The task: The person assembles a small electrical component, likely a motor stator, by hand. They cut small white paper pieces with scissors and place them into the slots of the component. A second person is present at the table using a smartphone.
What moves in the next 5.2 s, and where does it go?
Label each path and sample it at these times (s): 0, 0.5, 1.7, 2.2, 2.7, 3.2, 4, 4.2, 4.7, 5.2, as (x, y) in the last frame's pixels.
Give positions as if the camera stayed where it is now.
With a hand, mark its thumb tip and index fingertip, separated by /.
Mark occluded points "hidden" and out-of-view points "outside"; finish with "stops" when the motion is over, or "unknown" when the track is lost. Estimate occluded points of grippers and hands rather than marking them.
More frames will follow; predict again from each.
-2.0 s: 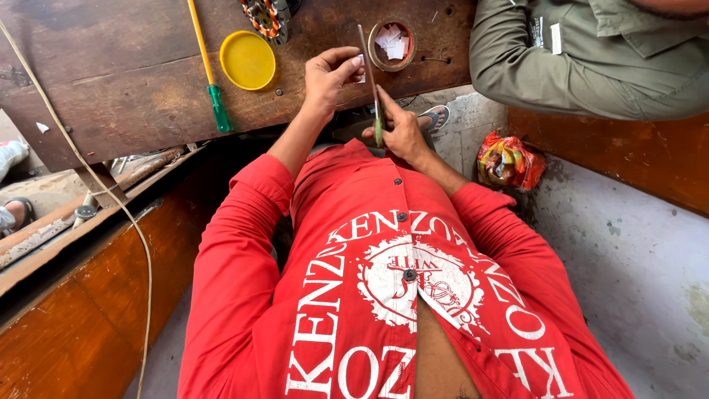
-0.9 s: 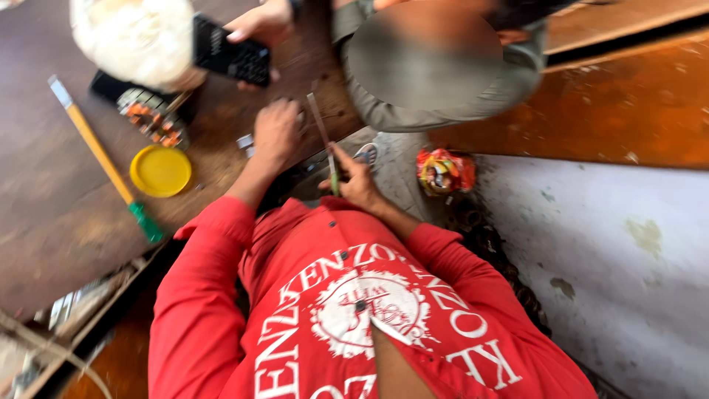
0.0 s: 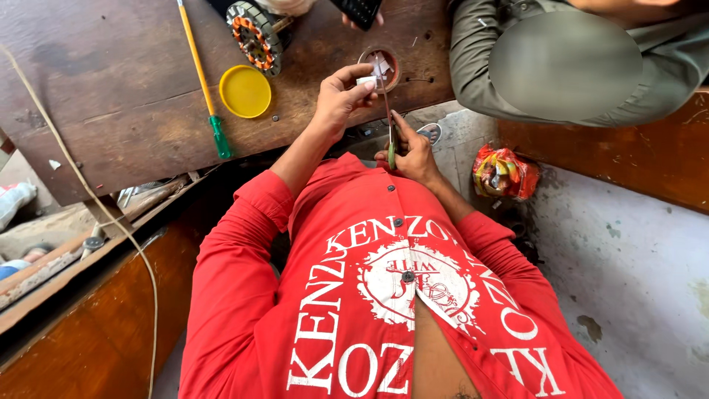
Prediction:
green-handled scissors: (389, 116) (387, 115) (370, 116) (370, 117) (382, 120) (368, 115) (381, 117) (368, 117) (371, 110) (407, 96)
small white paper piece: (367, 82) (355, 86) (360, 90) (356, 95) (333, 79) (356, 88) (338, 78) (351, 83) (360, 88) (363, 103)
left hand: (370, 85)/(371, 70) (362, 86)/(361, 71) (356, 91)/(360, 81) (352, 93)/(354, 84) (337, 77)/(336, 67) (353, 87)/(355, 79) (338, 76)/(337, 68) (348, 82)/(350, 74) (358, 88)/(360, 82) (363, 104)/(363, 98)
right hand: (378, 158)/(393, 110) (376, 154)/(390, 105) (365, 155)/(376, 103) (364, 153)/(371, 101) (373, 152)/(384, 108) (360, 155)/(372, 102) (376, 148)/(386, 107) (363, 157)/(375, 107) (361, 154)/(376, 97) (397, 121)/(422, 79)

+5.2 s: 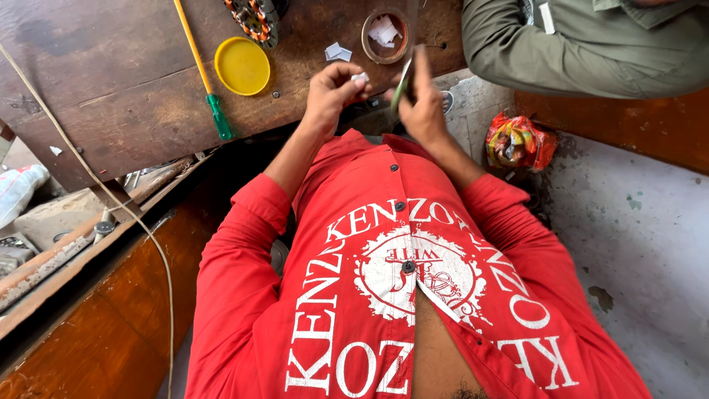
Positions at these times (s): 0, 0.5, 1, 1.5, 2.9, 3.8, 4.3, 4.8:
green-handled scissors: (408, 67) (472, 48) stops
motor stator with copper windings: (251, 19) (251, 19) (251, 19) (251, 19) (318, 50) (339, 69) (336, 68) (331, 68)
small white paper piece: (360, 78) (372, 99) (393, 106) (393, 105) (396, 89) (371, 68) hidden hidden
left hand: (360, 79)/(360, 72) (368, 105)/(365, 98) (385, 116)/(389, 106) (389, 107)/(387, 109) (335, 46)/(332, 25) (338, 55)/(351, 44) stops
right hand: (398, 95)/(424, 48) (383, 103)/(374, 95) (402, 110)/(399, 104) (398, 113)/(396, 110) (400, 91)/(399, 85) (370, 74)/(374, 70) (365, 53)/(366, 53) (364, 52)/(368, 54)

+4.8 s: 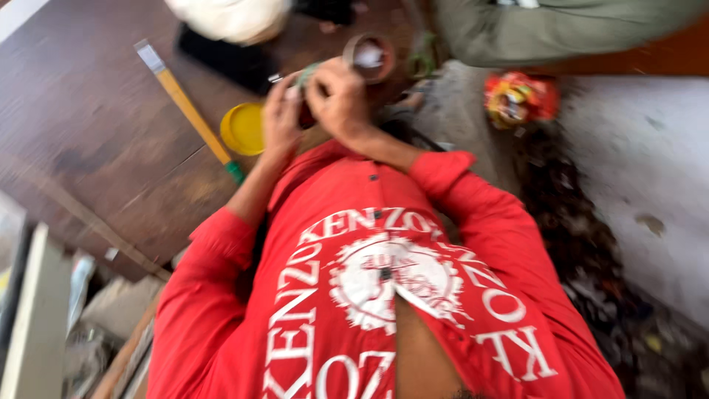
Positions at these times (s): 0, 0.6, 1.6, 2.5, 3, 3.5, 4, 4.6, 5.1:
motor stator with copper windings: (307, 93) (306, 99) (308, 109) (307, 105) (311, 103) (311, 100) (311, 91) stops
small white paper piece: hidden hidden hidden hidden hidden (342, 70) (311, 79) (314, 82) hidden
left hand: (294, 88)/(299, 73) (289, 92)/(298, 75) (299, 113)/(288, 101) (299, 107)/(287, 95) (300, 104)/(289, 95) (299, 99)/(286, 87) (297, 85)/(314, 83) (299, 89)/(306, 73) (297, 94)/(304, 76)
right hand: (310, 79)/(314, 80) (307, 84)/(313, 66) (357, 87)/(351, 72) (347, 82)/(337, 67) (348, 83)/(342, 78) (347, 73)/(347, 63) (320, 92)/(321, 84) (315, 79)/(318, 78) (309, 88)/(313, 82)

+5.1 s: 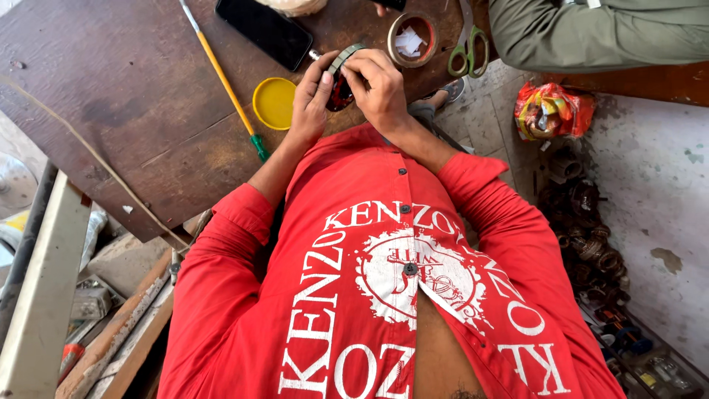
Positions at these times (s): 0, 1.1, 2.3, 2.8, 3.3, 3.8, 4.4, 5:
small white paper piece: hidden (370, 67) (384, 63) (360, 73) (344, 67) hidden hidden hidden
left hand: (328, 76)/(338, 58) (323, 81)/(314, 70) (331, 79)/(328, 67) (339, 70)/(348, 63) (334, 74)/(336, 53) (335, 74)/(339, 54) (333, 73)/(338, 54) (339, 74)/(328, 64)
right hand: (343, 71)/(348, 65) (377, 71)/(373, 55) (387, 64)/(389, 59) (361, 82)/(364, 70) (350, 71)/(351, 67) (347, 66)/(352, 66) (343, 74)/(345, 66) (391, 66)/(398, 54)

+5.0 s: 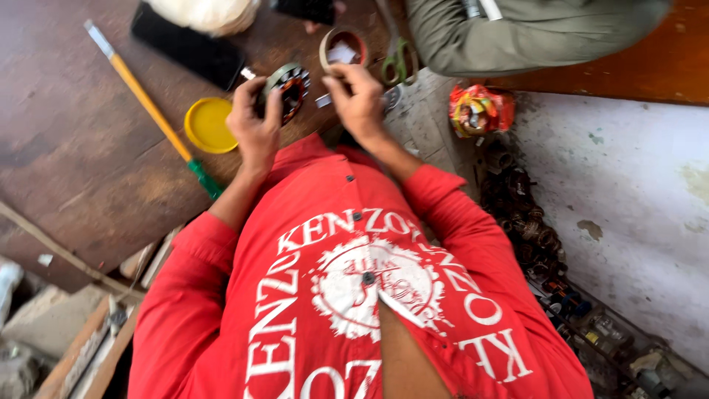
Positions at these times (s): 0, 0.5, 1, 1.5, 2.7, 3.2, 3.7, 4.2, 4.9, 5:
small white paper piece: (323, 101) (319, 100) hidden hidden hidden hidden (275, 100) (287, 106) (277, 86) hidden
left hand: (276, 89)/(263, 79) (271, 90)/(259, 80) (266, 97)/(256, 89) (271, 94)/(250, 75) (271, 100)/(269, 77) (271, 101)/(271, 75) (283, 105)/(276, 94) (287, 113)/(277, 93) (270, 89)/(275, 73) (269, 89)/(273, 73)
right hand: (327, 78)/(332, 65) (324, 108)/(321, 90) (321, 102)/(326, 91) (318, 94)/(316, 84) (281, 92)/(285, 91) (277, 98)/(278, 91) (288, 99)/(282, 95) (292, 112)/(292, 101) (280, 88)/(283, 86) (280, 94)/(281, 87)

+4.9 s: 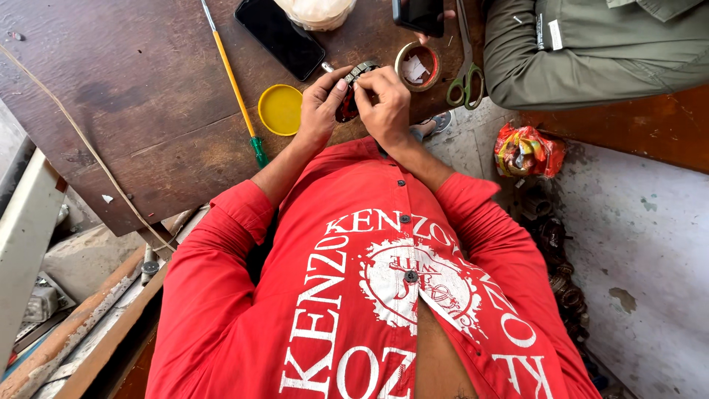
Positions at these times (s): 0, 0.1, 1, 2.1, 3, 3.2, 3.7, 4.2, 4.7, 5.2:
motor stator with copper windings: (353, 89) (352, 91) (355, 95) (354, 86) (354, 88) (354, 89) (358, 96) (367, 118) (367, 121) (365, 113)
left hand: (344, 84)/(352, 70) (343, 84)/(350, 70) (342, 79)/(348, 66) (352, 88)/(352, 94) (344, 82)/(353, 70) (346, 82)/(354, 71) (348, 98)/(356, 84) (363, 132)/(365, 93) (363, 135)/(366, 100) (344, 127)/(356, 111)
right hand: (355, 84)/(359, 83) (354, 90)/(357, 83) (387, 98)/(391, 89) (361, 107)/(365, 89) (362, 81)/(364, 80) (361, 80)/(364, 79) (363, 95)/(373, 72) (374, 126)/(377, 101) (376, 123)/(375, 105) (386, 82)/(383, 70)

